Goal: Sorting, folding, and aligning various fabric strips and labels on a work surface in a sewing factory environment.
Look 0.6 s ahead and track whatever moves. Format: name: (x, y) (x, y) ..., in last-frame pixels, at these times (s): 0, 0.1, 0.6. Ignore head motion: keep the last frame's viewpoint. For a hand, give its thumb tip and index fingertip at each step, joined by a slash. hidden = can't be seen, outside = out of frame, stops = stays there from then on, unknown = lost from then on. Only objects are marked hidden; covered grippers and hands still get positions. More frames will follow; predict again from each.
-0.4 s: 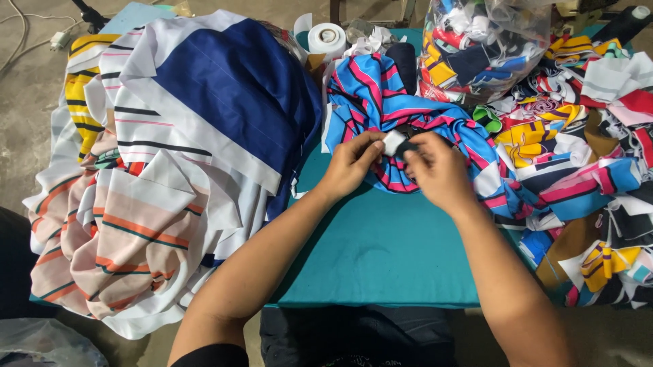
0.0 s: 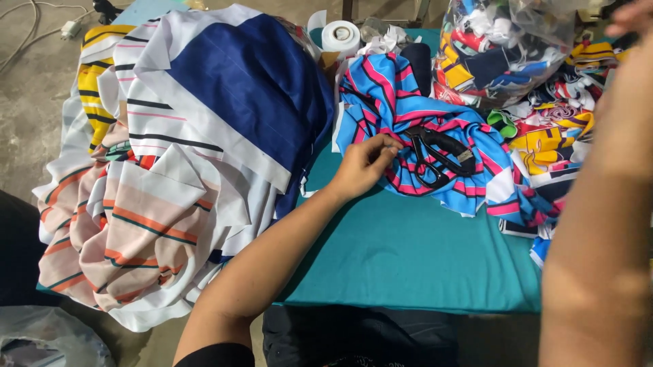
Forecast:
right hand: (648, 26)/(608, 27) outside/(606, 20) (344, 235)/(330, 222)

